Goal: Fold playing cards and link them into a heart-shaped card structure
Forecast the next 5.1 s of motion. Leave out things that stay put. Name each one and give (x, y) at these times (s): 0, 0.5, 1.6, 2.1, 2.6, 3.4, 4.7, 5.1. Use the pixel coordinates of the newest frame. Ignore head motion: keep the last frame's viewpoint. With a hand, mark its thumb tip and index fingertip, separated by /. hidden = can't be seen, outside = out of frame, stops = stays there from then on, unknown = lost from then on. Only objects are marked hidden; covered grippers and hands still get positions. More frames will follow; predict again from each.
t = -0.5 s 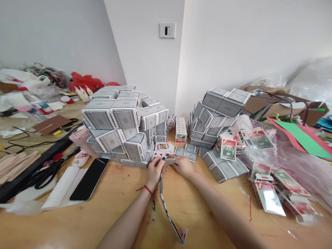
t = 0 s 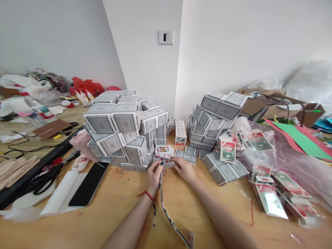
linked strip of folded playing cards: (163, 205) (162, 204) (162, 202) (160, 202) (161, 204) (163, 202) (163, 201) (166, 198)
red-suit playing card: (165, 158) (163, 157) (186, 159) (183, 163) (182, 165) stops
right hand: (175, 164)/(170, 161) (178, 162)/(174, 161) (190, 163)/(188, 162) (191, 164)/(188, 167) (192, 165)/(188, 165) (189, 166)/(186, 168) (186, 165)/(183, 168) (184, 165)/(182, 167)

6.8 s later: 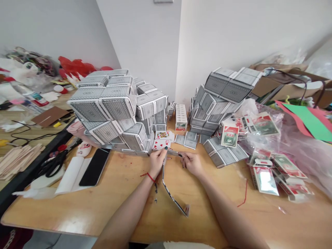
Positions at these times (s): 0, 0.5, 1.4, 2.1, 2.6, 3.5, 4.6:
folded gray-backed card sleeve: (180, 140) (180, 140) (180, 140) (180, 140) (180, 142) (189, 145) (189, 146)
right hand: (182, 155)/(177, 155) (181, 153)/(179, 160) (179, 156)/(180, 157) (186, 147)/(182, 144) (179, 148)/(183, 137) (189, 149)/(190, 143) (190, 148)/(190, 145)

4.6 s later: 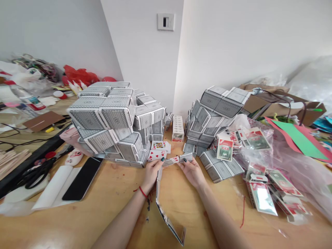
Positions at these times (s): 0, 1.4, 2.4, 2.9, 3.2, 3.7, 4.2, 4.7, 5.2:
linked strip of folded playing cards: (157, 202) (156, 202) (160, 203) (162, 201) (161, 203) (163, 203) (167, 201) (167, 208) (165, 205)
folded gray-backed card sleeve: (186, 158) (185, 158) (177, 162) (176, 161) (177, 160) (174, 163) (170, 166) (168, 168) (172, 166)
left hand: (164, 162)/(165, 165) (163, 162)/(165, 163) (167, 163)/(168, 167) (166, 162)/(169, 161) (163, 162)/(166, 159) (160, 161)/(167, 159) (162, 161)/(168, 158) (167, 165)/(173, 162) (161, 162)/(168, 159)
right hand: (186, 161)/(186, 157) (186, 163)/(187, 158) (184, 159)/(181, 161) (184, 160)/(178, 161) (187, 159)/(182, 156) (178, 167)/(179, 169) (171, 172)/(171, 179) (166, 175)/(164, 173) (173, 171)/(170, 166)

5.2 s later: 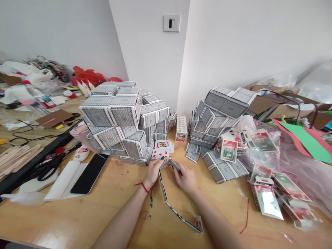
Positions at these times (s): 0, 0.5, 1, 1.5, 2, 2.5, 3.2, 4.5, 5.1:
linked strip of folded playing cards: (167, 203) (172, 201) (172, 194) (171, 196) (172, 196) (172, 196) (175, 191) stops
folded gray-backed card sleeve: (175, 165) (174, 166) (169, 164) (169, 163) (170, 163) (170, 163) (168, 160) stops
red hearts playing card: (161, 154) (161, 154) (161, 154) (162, 152) (163, 153) (167, 155) (187, 161) (185, 163) (183, 166)
left hand: (164, 160)/(171, 158) (166, 161)/(173, 159) (163, 160)/(167, 158) (161, 160)/(167, 157) (161, 160)/(167, 158) (162, 160)/(167, 157) (161, 158)/(164, 155) stops
right hand: (176, 169)/(173, 165) (174, 170)/(169, 164) (176, 172)/(168, 162) (167, 159)/(166, 151) (168, 158)/(169, 152) (175, 158)/(176, 156) (192, 164)/(193, 161) (191, 167)/(190, 168) (190, 172)/(185, 164)

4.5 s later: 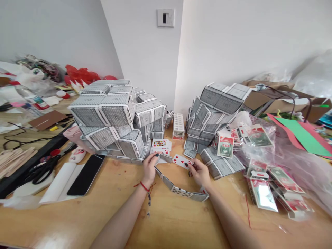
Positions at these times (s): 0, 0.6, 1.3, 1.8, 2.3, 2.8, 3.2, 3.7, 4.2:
linked strip of folded playing cards: (173, 189) (172, 190) (172, 191) (173, 192) (175, 197) (175, 194) (176, 195) (175, 197) (176, 197)
folded gray-backed card sleeve: (166, 158) (166, 158) (167, 159) (168, 160) (173, 163) (171, 160) (172, 162) (174, 160) (175, 160)
red hearts playing card: (182, 161) (180, 164) (180, 167) (179, 168) (181, 168) (181, 164) (182, 164) (183, 161) (183, 157)
left hand: (158, 157)/(161, 153) (157, 157)/(160, 154) (157, 158)/(161, 155) (160, 157)/(163, 154) (165, 160)/(168, 158) (161, 159)/(165, 157) (163, 160)/(166, 158) (164, 160)/(168, 158) (166, 161)/(170, 159)
right hand: (188, 164)/(188, 166) (188, 170)/(182, 162) (187, 171)/(180, 165) (187, 173)/(179, 167) (188, 172)/(180, 167) (186, 165)/(183, 165) (186, 165)/(183, 165) (188, 162)/(186, 161) (180, 166)/(189, 153)

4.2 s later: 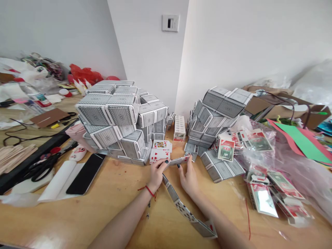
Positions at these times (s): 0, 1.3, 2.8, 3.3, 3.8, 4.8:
folded gray-backed card sleeve: (176, 161) (176, 162) (176, 168) (171, 166) (170, 169) (172, 170)
red hearts playing card: (184, 158) (186, 162) (181, 168) (176, 164) (174, 169) (177, 169)
folded gray-backed card sleeve: (192, 156) (192, 156) (192, 156) (189, 156) (186, 157) (186, 158)
left hand: (167, 163)/(171, 161) (169, 165)/(172, 160) (167, 165)/(171, 163) (160, 160)/(166, 160) (158, 161)/(168, 164) (161, 161)/(170, 162)
right hand: (180, 168)/(190, 155) (187, 163)/(192, 161) (183, 170)/(176, 167) (191, 161)/(189, 157) (190, 162)/(194, 155) (186, 162)/(190, 159)

